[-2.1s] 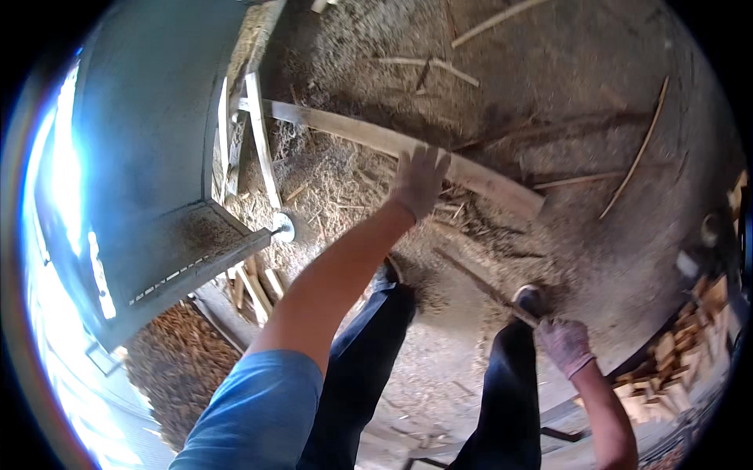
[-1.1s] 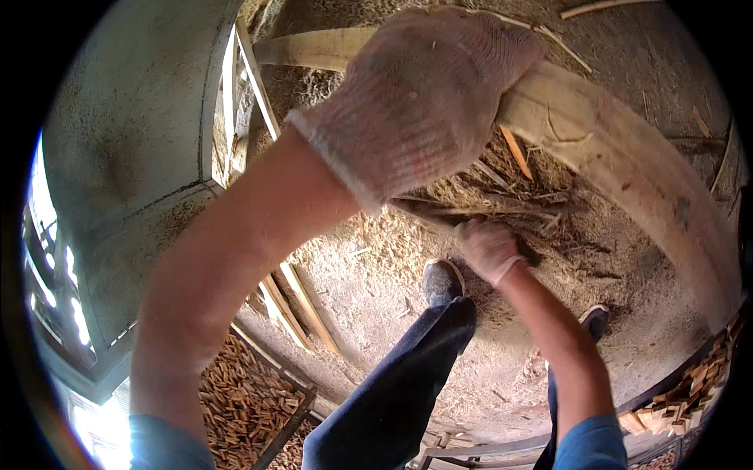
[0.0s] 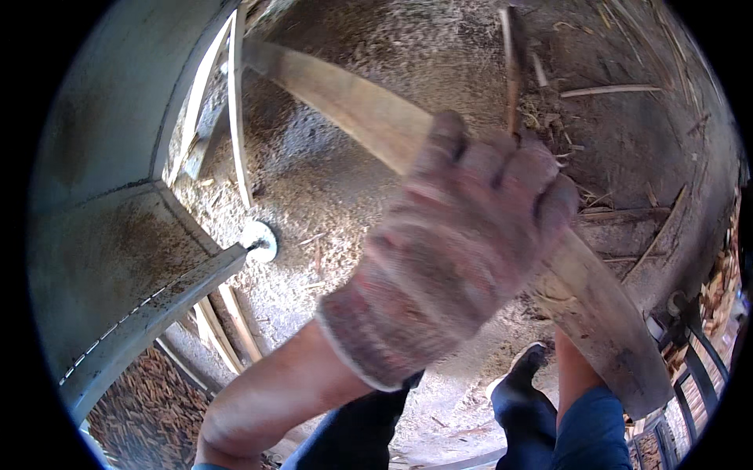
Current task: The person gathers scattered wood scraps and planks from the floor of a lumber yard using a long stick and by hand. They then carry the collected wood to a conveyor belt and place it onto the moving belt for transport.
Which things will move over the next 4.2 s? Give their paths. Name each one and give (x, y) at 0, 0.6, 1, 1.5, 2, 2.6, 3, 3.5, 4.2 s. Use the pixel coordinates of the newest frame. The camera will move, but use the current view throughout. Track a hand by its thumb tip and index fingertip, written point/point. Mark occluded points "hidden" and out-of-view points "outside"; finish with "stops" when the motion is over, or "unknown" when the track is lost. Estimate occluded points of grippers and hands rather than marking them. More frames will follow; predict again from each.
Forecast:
dark flat wooden stick: (513, 82) (496, 255) (598, 165) (579, 318) (533, 159) (568, 98) (605, 109) (597, 153) hidden
long pale wooden plank: (453, 164) (386, 235) (362, 206) stops
left hand: (514, 222)/(540, 177) (394, 260)/(414, 245) (405, 307)/(427, 269) outside/(591, 450) (619, 382)/(616, 360) (671, 344)/(661, 321) (655, 254)/(647, 236) outside unknown
right hand: (508, 147)/(514, 145) (538, 284)/(542, 283) (611, 228)/(610, 216) (597, 357)/(595, 356) (565, 214)/(564, 212) (610, 141)/(608, 141) (636, 162)/(634, 168) (617, 195)/(612, 193) (627, 166)/(625, 168)

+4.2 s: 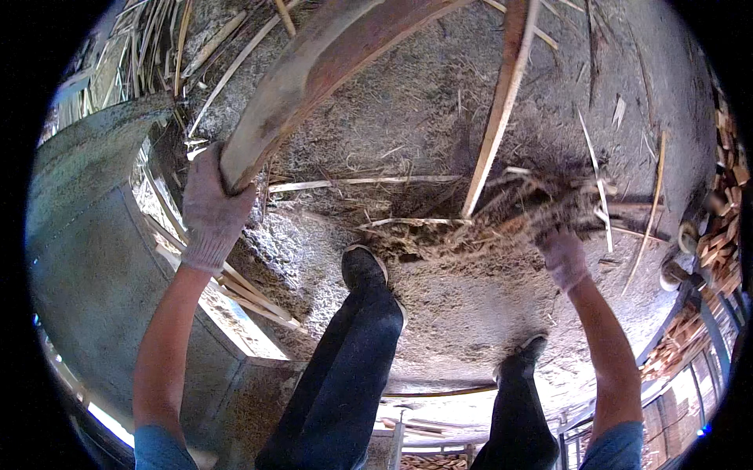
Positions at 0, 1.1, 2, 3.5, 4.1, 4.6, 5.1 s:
dark flat wooden stick: hidden (293, 167) (422, 178) (548, 53) (616, 29) (526, 32) outside
bark-edged wooden plank: (308, 65) (271, 264) (353, 223) (311, 220) stops
left hand: (248, 185)/(223, 143) (257, 279)/(240, 244) (273, 248)/(265, 227) (425, 360)/(421, 353) unknown
right hand: (540, 248)/(541, 244) (353, 167)/(344, 159) (497, 243)/(501, 224) (537, 69)/(541, 80) (616, 43)/(616, 49) (509, 51)/(518, 56) outside

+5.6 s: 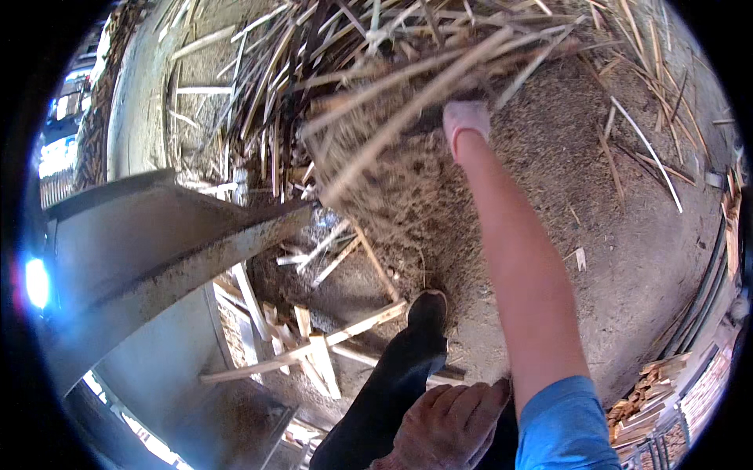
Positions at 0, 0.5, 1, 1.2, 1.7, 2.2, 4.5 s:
dark flat wooden stick: (433, 117) (458, 297) (506, 138) (562, 214) (653, 356) (673, 250) hidden
left hand: (498, 424)/(511, 383) (527, 443)/(537, 409) (549, 423)/(558, 387) (554, 405)/(559, 370) outside outside unknown
right hand: (448, 127)/(457, 127) (492, 311)/(489, 303) (561, 175)/(560, 165) (605, 271)/(605, 259) (656, 415)/(664, 405) (712, 338)/(714, 320) unknown

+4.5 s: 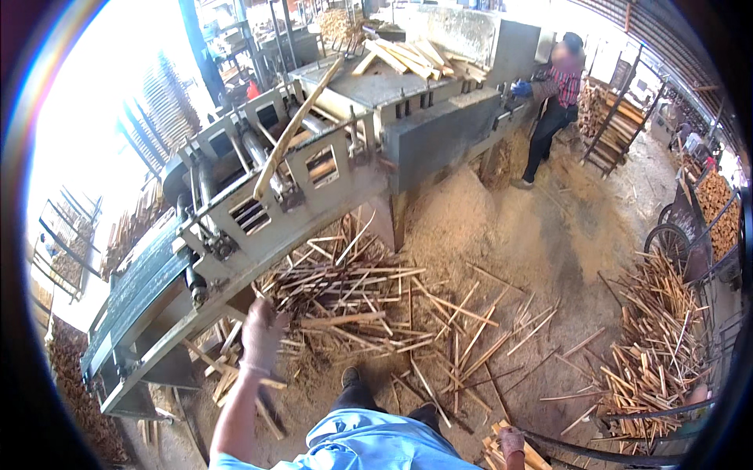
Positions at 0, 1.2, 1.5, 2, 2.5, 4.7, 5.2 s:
long wooden-handled rake: (294, 123) (330, 127) (428, 184) (498, 350) (509, 314) (383, 350) (435, 397)
left hand: (304, 311)/(291, 292) (328, 273)/(321, 266) (319, 335)/(312, 320) (379, 421)/(376, 416) (457, 376)/(452, 368) (233, 368)/(229, 361) (361, 404)/(362, 399)
right hand: (514, 434)/(514, 437) (378, 289)/(398, 277) (354, 245)/(364, 252) (449, 372)/(447, 377) (487, 326)/(487, 328) (348, 347)/(342, 353) (470, 410)/(465, 412)

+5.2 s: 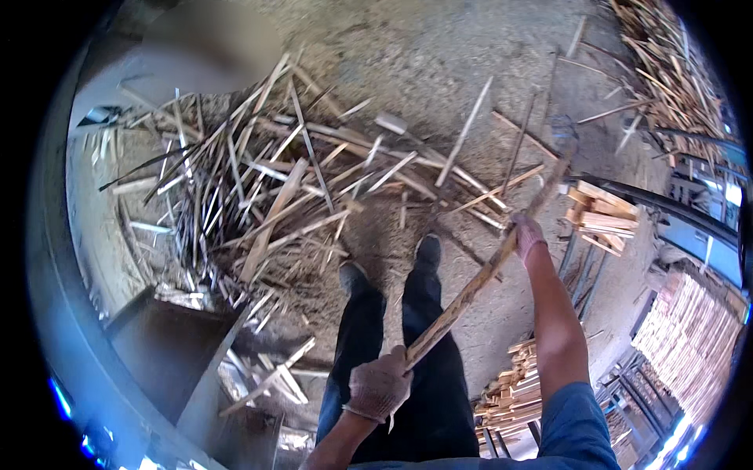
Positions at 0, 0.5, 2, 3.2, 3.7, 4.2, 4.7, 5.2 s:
long wooden-handled rake: (492, 268) (312, 354) (225, 430) (382, 402) (431, 417) (472, 368) hidden hidden
left hand: (409, 369)/(400, 358) outside outside outside outside (436, 441)/(433, 442) outside/(330, 468) unknown
right hand: (516, 210)/(511, 216) (288, 348)/(288, 356) (223, 360)/(231, 359) (372, 372)/(385, 357) (421, 355)/(425, 348) (445, 318)/(442, 311) unknown

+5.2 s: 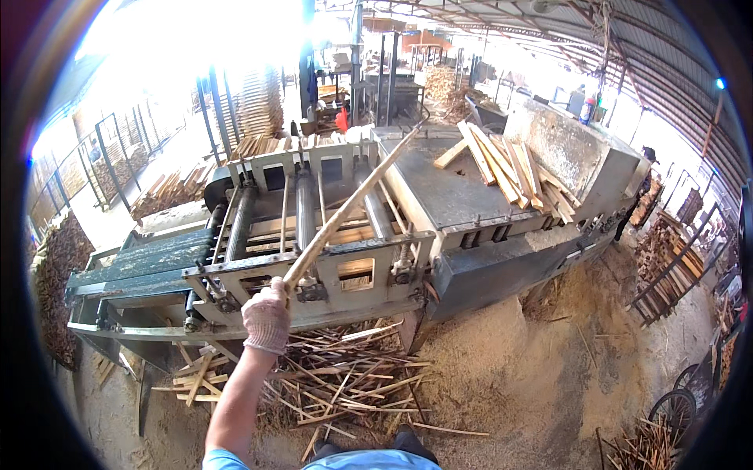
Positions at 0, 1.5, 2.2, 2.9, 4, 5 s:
long wooden-handled rake: (351, 202) (303, 262) (303, 262) (303, 262) (303, 262) (382, 234)
left hand: (281, 292)/(278, 291) outside (394, 466)/(385, 465) (374, 466)/(369, 466) (282, 337)/(238, 317) (379, 329)/(369, 328)
right hand: (452, 459)/(450, 464) (387, 351)/(380, 331) (315, 372)/(319, 372) (410, 396)/(414, 385) (357, 304)/(343, 337) (394, 231)/(389, 243)

